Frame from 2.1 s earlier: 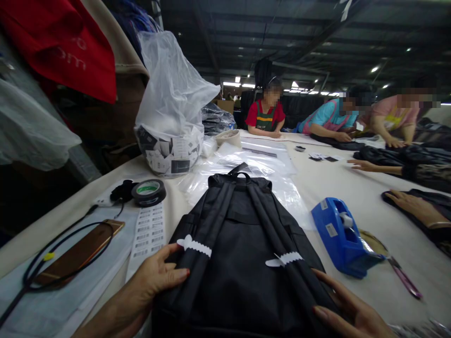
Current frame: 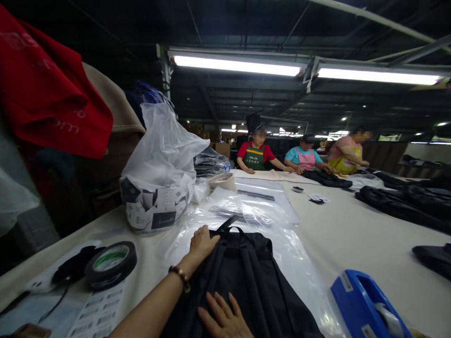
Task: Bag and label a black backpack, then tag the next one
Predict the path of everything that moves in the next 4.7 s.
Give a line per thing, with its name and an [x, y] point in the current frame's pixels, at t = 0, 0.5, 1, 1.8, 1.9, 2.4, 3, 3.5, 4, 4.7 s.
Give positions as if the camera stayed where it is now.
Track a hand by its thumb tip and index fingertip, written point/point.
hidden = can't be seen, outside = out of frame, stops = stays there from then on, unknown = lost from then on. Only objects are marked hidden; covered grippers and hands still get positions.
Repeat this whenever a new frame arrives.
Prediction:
bunch of black and white hang tags: [226, 224] [227, 212] [224, 209] [206, 228] [206, 229] [228, 260] [223, 261] [229, 259] [228, 261] [221, 263]
left hand: [216, 236]/[208, 231] [225, 216]/[223, 220] [223, 216]/[221, 211] [209, 239]/[207, 232] [211, 240]/[209, 234] [218, 262]/[223, 253] [217, 260]/[222, 261] [219, 257]/[221, 258] [219, 262]/[221, 256] [214, 260]/[219, 256]

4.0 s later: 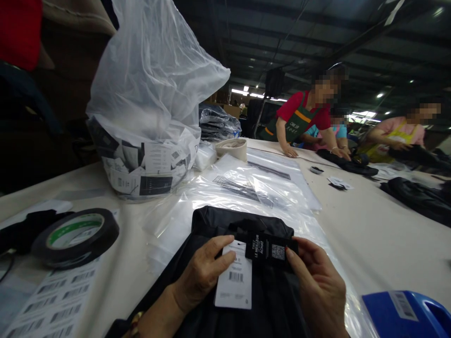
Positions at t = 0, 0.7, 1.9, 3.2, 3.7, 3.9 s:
bunch of black and white hang tags: [245, 265] [237, 272] [241, 260] [243, 259] [245, 260] [240, 262]
left hand: [230, 261]/[235, 256] [224, 259]/[231, 254] [246, 229]/[255, 217] [221, 236]/[223, 248] [234, 263]/[224, 250] [230, 261]/[224, 253]
right hand: [288, 249]/[293, 240] [225, 309]/[226, 275] [266, 239]/[252, 214] [253, 273]/[241, 241] [266, 258]/[259, 232] [253, 263]/[247, 248]

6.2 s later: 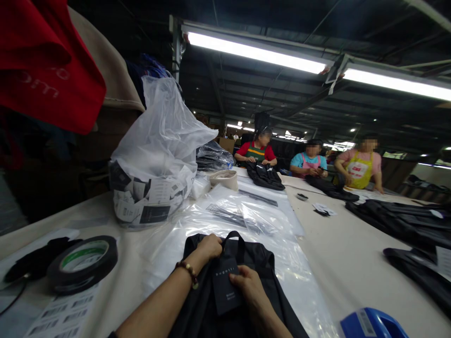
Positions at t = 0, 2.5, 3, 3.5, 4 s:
black backpack: [222, 315] [222, 315] [222, 315] [222, 315] [228, 306]
bunch of black and white hang tags: [226, 285] hidden hidden [219, 304] [219, 304]
right hand: [232, 276]/[229, 271] outside unknown

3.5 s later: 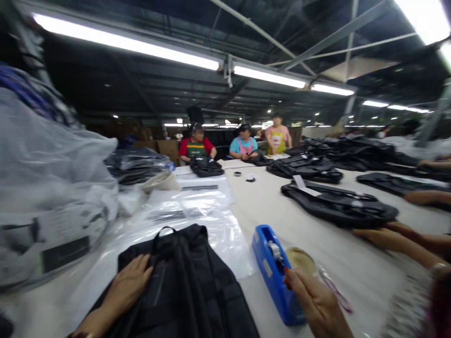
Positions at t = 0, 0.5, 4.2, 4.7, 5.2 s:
black backpack: [180, 296] [175, 290] outside [179, 318] [176, 310]
left hand: [155, 268]/[154, 258] [160, 238]/[154, 237] outside [178, 241]/[174, 248] [181, 243]/[170, 252]
right hand: [286, 273]/[283, 289] [197, 234]/[207, 229] outside/[233, 318] unknown

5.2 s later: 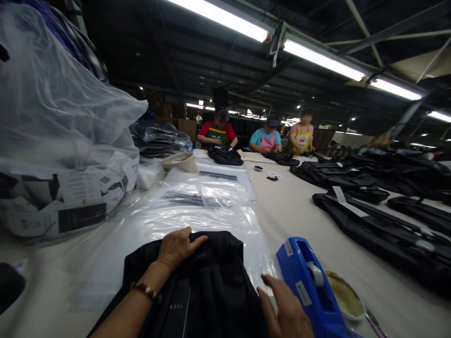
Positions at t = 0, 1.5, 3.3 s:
black backpack: [190, 308] [187, 284] [187, 299]
left hand: [204, 236]/[189, 241] [191, 237]/[189, 252] [171, 212]/[170, 214]
right hand: [260, 275]/[257, 264] [211, 214]/[213, 222] [219, 216]/[221, 216]

